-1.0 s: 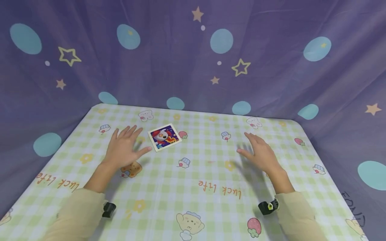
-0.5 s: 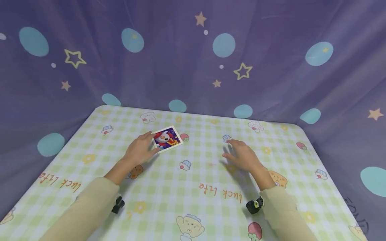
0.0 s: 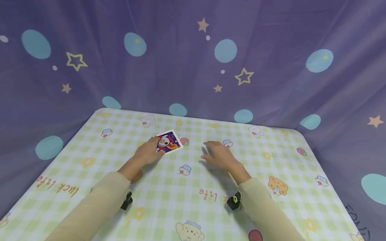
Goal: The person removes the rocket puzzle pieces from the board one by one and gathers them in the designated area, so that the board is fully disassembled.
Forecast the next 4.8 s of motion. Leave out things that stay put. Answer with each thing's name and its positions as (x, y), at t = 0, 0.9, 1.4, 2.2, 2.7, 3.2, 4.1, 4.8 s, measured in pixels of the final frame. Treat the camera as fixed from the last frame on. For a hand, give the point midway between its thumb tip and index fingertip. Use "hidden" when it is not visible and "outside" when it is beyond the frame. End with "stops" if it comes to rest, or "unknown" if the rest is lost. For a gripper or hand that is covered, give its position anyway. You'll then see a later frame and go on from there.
wooden puzzle board: (168, 143) (165, 142) (166, 144) (184, 152) (187, 155) (193, 160) (197, 172) (197, 177)
left hand: (156, 144) (157, 146) (159, 147) (174, 155) (178, 157) (183, 162) (188, 174) (188, 180)
right hand: (199, 149) (167, 142) (166, 145) (184, 154) (187, 156) (192, 162) (198, 174) (198, 179)

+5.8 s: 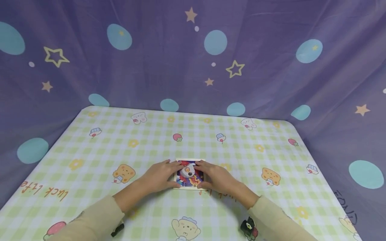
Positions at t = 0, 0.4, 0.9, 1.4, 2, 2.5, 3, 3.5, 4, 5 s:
left hand: (178, 176) (178, 177) (188, 178) stops
right hand: (191, 176) (193, 176) (196, 174) (195, 171) (193, 167) (193, 166) (193, 166) (194, 166) (193, 164) (200, 162)

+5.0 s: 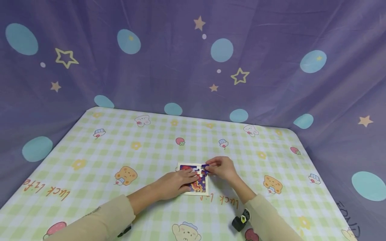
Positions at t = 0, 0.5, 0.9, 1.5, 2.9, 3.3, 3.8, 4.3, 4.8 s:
dark blue corner puzzle piece: (206, 168) (220, 169) (232, 171) (237, 172) (243, 173) stops
right hand: (202, 166) (218, 167) (230, 167) (235, 169) (241, 169) (236, 167) (221, 165) (206, 165) (197, 166)

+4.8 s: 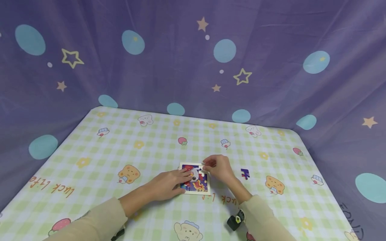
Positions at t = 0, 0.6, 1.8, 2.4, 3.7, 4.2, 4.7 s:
red, white and blue edge puzzle piece: (195, 168) (195, 168) (194, 168) (194, 168) (216, 169) (228, 170) (229, 171)
right hand: (199, 165) (192, 168) (192, 166) (191, 165) (215, 165) (225, 166) (227, 167)

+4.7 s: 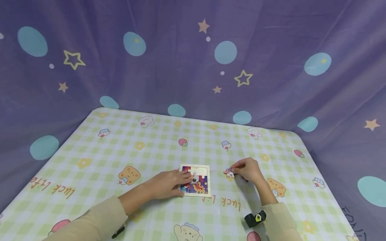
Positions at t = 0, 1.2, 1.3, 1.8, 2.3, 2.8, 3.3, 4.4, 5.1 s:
left hand: (185, 187) (181, 188) (181, 187) (179, 188) (179, 188) (178, 188) (177, 189) stops
right hand: (227, 169) (227, 170) (227, 169) (228, 169) (226, 171) (225, 169) (210, 167) (179, 170) (177, 171)

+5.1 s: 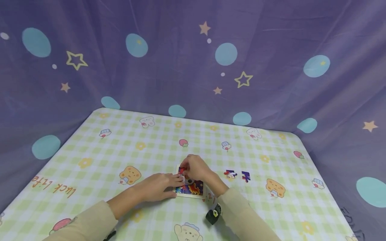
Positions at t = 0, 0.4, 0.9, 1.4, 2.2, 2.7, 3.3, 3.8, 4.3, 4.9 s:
red and blue corner puzzle piece: (183, 170) (183, 170) (183, 169) (183, 169) (187, 168) (199, 167) (211, 169) (212, 170) stops
right hand: (178, 170) (179, 169) (178, 167) (177, 167) (182, 165) (195, 165) (207, 166) (207, 167) (208, 167) (203, 168)

